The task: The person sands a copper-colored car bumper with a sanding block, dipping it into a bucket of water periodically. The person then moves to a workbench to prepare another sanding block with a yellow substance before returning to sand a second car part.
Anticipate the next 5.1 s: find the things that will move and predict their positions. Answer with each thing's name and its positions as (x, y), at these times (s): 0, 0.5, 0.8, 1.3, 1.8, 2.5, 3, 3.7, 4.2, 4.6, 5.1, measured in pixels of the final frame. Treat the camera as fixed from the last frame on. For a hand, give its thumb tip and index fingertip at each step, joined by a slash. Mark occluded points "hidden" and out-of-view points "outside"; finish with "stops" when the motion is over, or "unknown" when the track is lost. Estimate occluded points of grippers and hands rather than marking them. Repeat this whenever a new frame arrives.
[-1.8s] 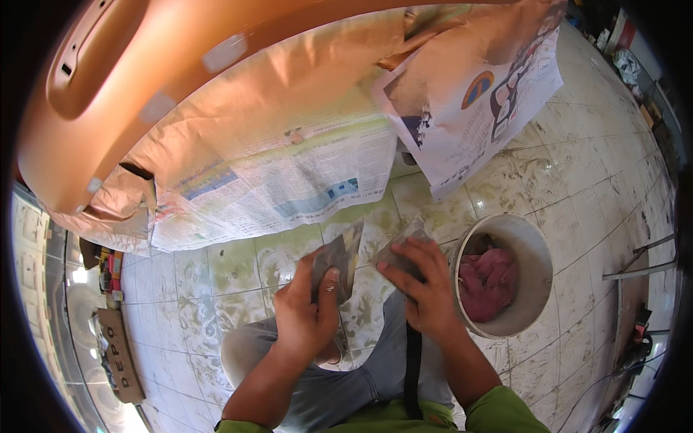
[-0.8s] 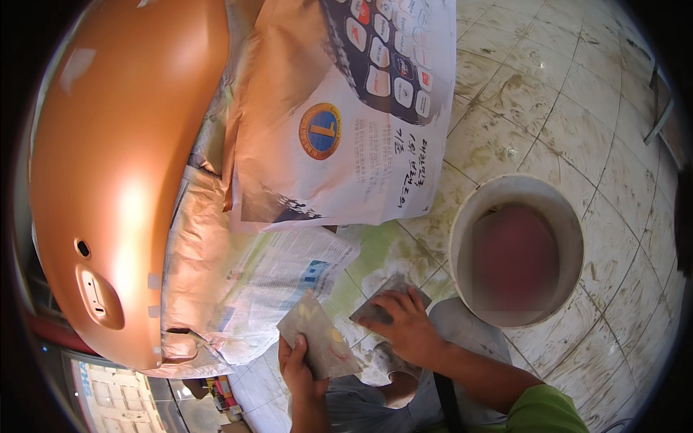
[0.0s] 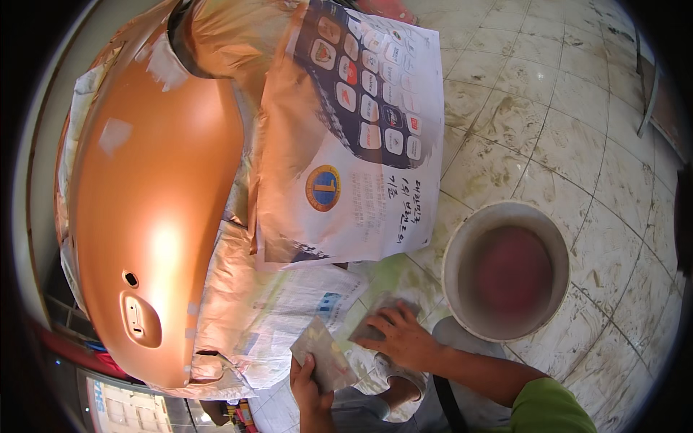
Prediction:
metal spreader with yellow and red smears: (323, 356) (293, 352) (296, 349) (319, 348) (302, 344) (317, 339) (316, 323) (303, 339) (291, 339) (267, 353) (256, 360)
plain gray metal spreader: (384, 323) (374, 354) (370, 353) (391, 310) (347, 360) (377, 332) (348, 340) (369, 349) (353, 320) (326, 326) (309, 298)
left hand: (310, 354)/(304, 339) (287, 360)/(279, 351) (286, 356)/(273, 344) (307, 351)/(298, 336) (294, 346)/(285, 332) (306, 344)/(297, 330) (304, 329)/(301, 315) (301, 347)/(294, 339) (297, 353)/(278, 340) (270, 360)/(253, 348) (251, 365)/(242, 351)
right hand: (384, 351)/(355, 345) (378, 378)/(348, 377) (374, 375)/(339, 375) (384, 342)/(363, 333) (363, 381)/(329, 381) (374, 364)/(350, 357) (363, 366)/(332, 360) (387, 379)/(355, 380) (395, 350)/(349, 355) (365, 350)/(317, 357) (346, 323)/(304, 328)

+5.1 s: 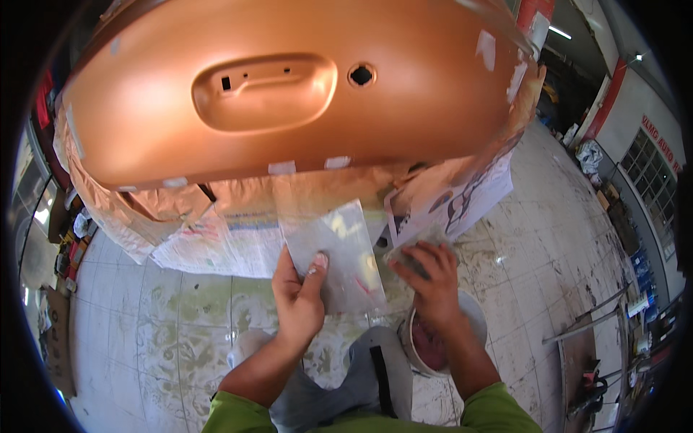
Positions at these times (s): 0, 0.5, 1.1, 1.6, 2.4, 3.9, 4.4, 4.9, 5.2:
metal spreader with yellow and red smears: (336, 260) (321, 255) (296, 248) (346, 271) (344, 273) (353, 264) (364, 261) (366, 263) (372, 264)
plain gray metal spreader: (420, 253) (405, 278) (381, 277) (392, 271) (404, 292) (417, 76) (396, 55) (399, 62) (394, 65)
left hand: (322, 259)/(316, 238) (318, 264)/(311, 254) (294, 264)/(283, 243) (331, 277)/(328, 267) (330, 274)/(325, 257) (342, 276)/(346, 255) (351, 274)/(357, 257) (351, 279)/(357, 261) (353, 282)/(360, 264)
right hand: (417, 286)/(394, 267) (405, 309)/(371, 294) (380, 318)/(346, 311) (391, 307)/(361, 289) (404, 319)/(376, 302) (414, 123)/(388, 111) (400, 101)/(371, 93) (407, 106)/(376, 98) (404, 111)/(373, 104)

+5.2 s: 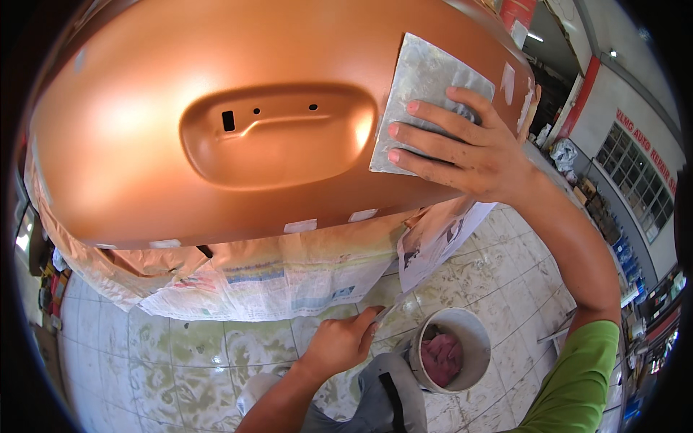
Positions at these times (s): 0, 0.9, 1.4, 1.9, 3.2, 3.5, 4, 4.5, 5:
metal spreader with yellow and red smears: (390, 309) (390, 310) (393, 314) (387, 312) (377, 317) (382, 318) (387, 319) (401, 267) (379, 271)
plain gray metal spreader: (431, 107) (427, 115) (431, 117) (438, 123) (460, 92) (473, 103) (481, 111) (457, 283) (472, 263)
left hand: (372, 328)/(378, 310) (373, 329)/(379, 312) (374, 332)/(379, 314) (373, 332)/(379, 315) (370, 330)/(374, 312) (370, 333)/(376, 315) (371, 333)/(377, 314) (375, 272)/(361, 244) (375, 286)/(362, 270)
right hand: (437, 161)/(407, 152) (431, 175)/(405, 163) (441, 173)/(410, 161) (443, 180)/(415, 168) (459, 129)/(432, 113) (476, 142)/(445, 125) (488, 151)/(458, 129) (454, 302)/(451, 292) (476, 301)/(442, 296)

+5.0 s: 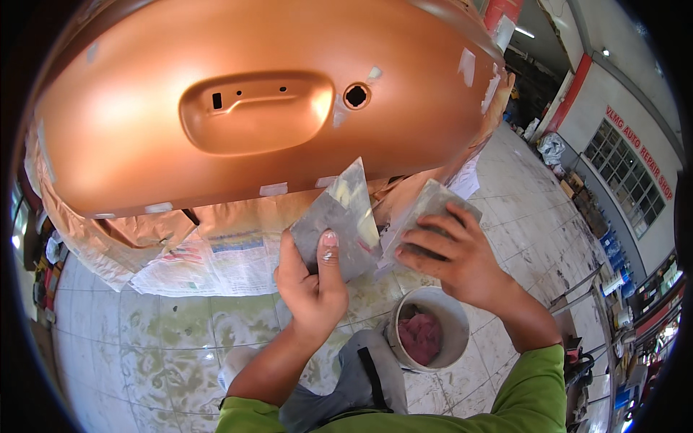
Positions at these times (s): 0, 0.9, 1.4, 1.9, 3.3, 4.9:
metal spreader with yellow and red smears: (339, 224) (276, 194) (278, 190) (276, 193) (282, 222) (273, 213)
plain gray metal spreader: (431, 225) (406, 48) (404, 44) (407, 43) (433, 130) (428, 86)
left hand: (335, 237)/(325, 223) (264, 211)/(247, 188) (269, 214)/(249, 186) (264, 215)/(248, 191) (250, 233)/(235, 202) (235, 223)/(223, 200)
right hand: (438, 263)/(403, 255) (429, 91)/(392, 89) (434, 83)/(397, 82) (435, 81)/(390, 77) (442, 157)/(408, 127) (419, 123)/(388, 97)

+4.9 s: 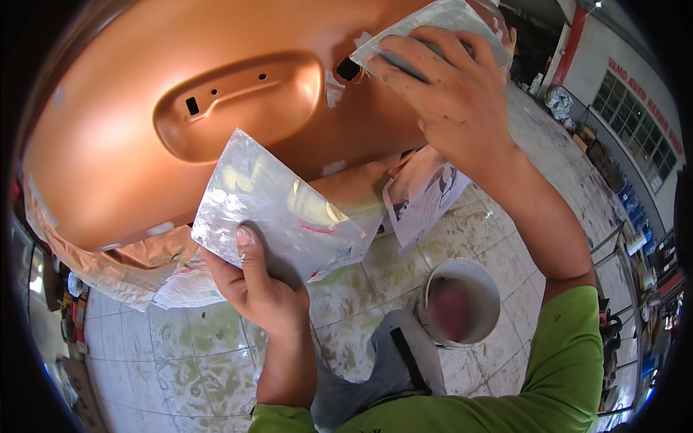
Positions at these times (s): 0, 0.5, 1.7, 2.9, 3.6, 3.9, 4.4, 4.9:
metal spreader with yellow and red smears: (276, 213) (271, 208) (373, 268) (307, 290) (309, 295) (310, 297) (301, 297) (266, 300)
plain gray metal spreader: (428, 45) (399, 103) (428, 262) (329, 165) (351, 146) (321, 165) (329, 186) (360, 267)
left hand: (235, 233)/(220, 209) (236, 229)/(213, 202) (364, 276)/(354, 256) (294, 294)/(290, 273) (300, 297)/(300, 277) (301, 299)/(301, 281) (289, 297)/(289, 278) (244, 301)/(239, 276)
right hand: (424, 88)/(383, 63) (431, 127)/(383, 91) (426, 295)/(405, 280) (327, 218)/(296, 164) (349, 202)/(318, 147) (316, 215)/(292, 166) (332, 237)/(303, 183) (374, 300)/(346, 261)

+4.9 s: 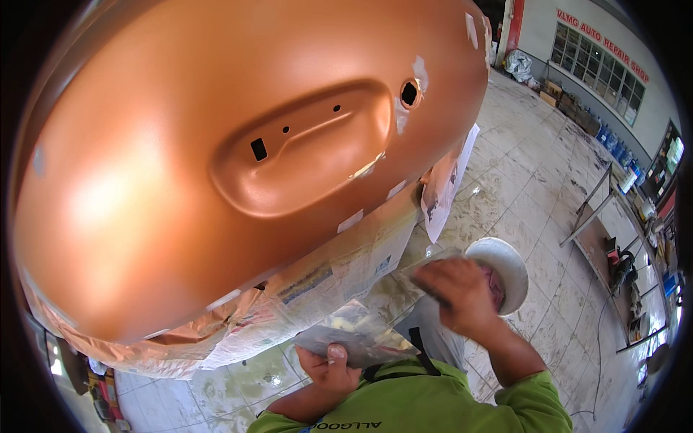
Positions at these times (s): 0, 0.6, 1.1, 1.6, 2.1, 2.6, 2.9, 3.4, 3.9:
metal spreader with yellow and red smears: (355, 334) (354, 338) (352, 344) (366, 320) (406, 293) (485, 230) (487, 220) (472, 334) (426, 361)
plain gray metal spreader: (430, 275) (405, 231) (377, 266) (425, 311) (441, 317) (494, 254) (503, 299) (496, 107) (464, 77)
left hand: (334, 343)/(317, 320) (341, 337)/(329, 318) (332, 350)/(318, 330) (353, 329)/(338, 312) (398, 301)/(387, 285) (473, 245)/(464, 226) (485, 230)/(463, 214) (454, 340)/(430, 328) (406, 372)/(381, 352)
right hand: (447, 301)/(418, 274) (428, 232)/(390, 149) (403, 265)/(357, 193) (431, 338)/(423, 333) (440, 345)/(430, 334) (496, 289)/(484, 271) (514, 311)/(499, 283) (507, 145)/(488, 94) (465, 105)/(444, 72)

